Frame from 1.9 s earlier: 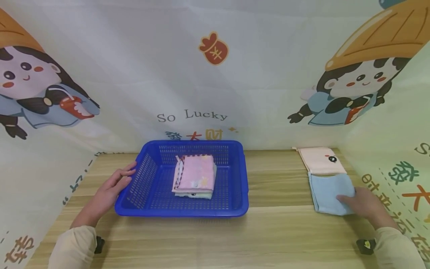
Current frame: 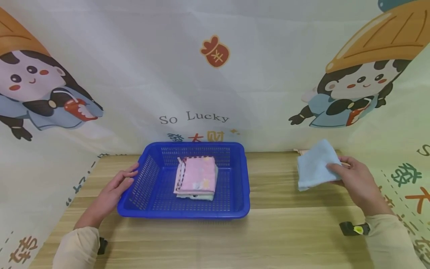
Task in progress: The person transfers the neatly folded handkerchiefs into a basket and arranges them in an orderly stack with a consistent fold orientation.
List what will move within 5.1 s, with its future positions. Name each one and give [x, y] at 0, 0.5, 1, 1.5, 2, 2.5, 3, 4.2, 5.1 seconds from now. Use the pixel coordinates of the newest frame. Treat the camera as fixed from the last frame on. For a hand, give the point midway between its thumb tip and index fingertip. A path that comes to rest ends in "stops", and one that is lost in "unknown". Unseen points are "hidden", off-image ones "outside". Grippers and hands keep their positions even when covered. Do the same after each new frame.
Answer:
light blue folded handkerchief: [318, 165] [311, 162] [300, 157] [283, 153] [268, 152] [252, 149] [236, 147] [207, 147] [196, 151]
right hand: [315, 159] [307, 155] [298, 150] [284, 146] [269, 144] [254, 140] [239, 138] [208, 136] [199, 142]

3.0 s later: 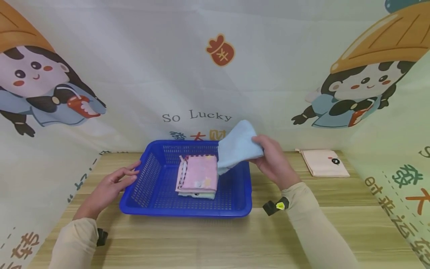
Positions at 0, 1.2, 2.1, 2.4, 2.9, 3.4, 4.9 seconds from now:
light blue folded handkerchief: [239, 146] [209, 146] [198, 150] [195, 152] [193, 160] [193, 163] [198, 168]
right hand: [242, 137] [211, 135] [202, 141] [199, 144] [198, 153] [199, 158] [208, 156]

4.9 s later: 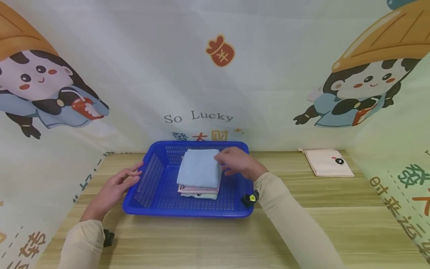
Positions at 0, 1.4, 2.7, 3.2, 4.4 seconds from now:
right hand: [210, 156] [218, 157] [247, 150] [263, 151] [301, 154]

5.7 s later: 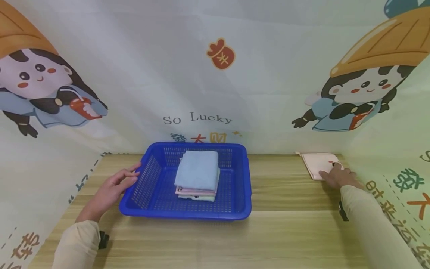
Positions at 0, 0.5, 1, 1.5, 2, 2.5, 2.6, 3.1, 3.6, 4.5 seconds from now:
pale pink handkerchief with black emblem: [322, 165] [321, 167] [321, 168] [323, 169] [322, 170] [318, 169] [318, 169] [314, 168] [311, 167] [307, 166]
right hand: [317, 167] [317, 169] [319, 171] [317, 175] [316, 172] [317, 170] [318, 168] [316, 165] [311, 162] [304, 161]

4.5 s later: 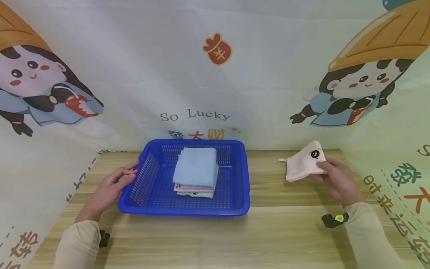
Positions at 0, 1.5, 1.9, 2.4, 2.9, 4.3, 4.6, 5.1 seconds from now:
pale pink handkerchief with black emblem: [305, 162] [283, 151] [273, 149] [257, 146] [241, 144] [208, 145] [202, 146] [193, 146]
right hand: [302, 157] [284, 147] [276, 145] [261, 143] [244, 140] [210, 134] [205, 134] [196, 136]

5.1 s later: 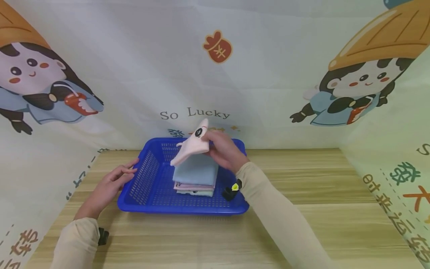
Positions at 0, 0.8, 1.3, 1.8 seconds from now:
pale pink handkerchief with black emblem: [193, 145] [189, 157] [192, 160] [195, 162]
right hand: [196, 135] [192, 148] [197, 158] [203, 162]

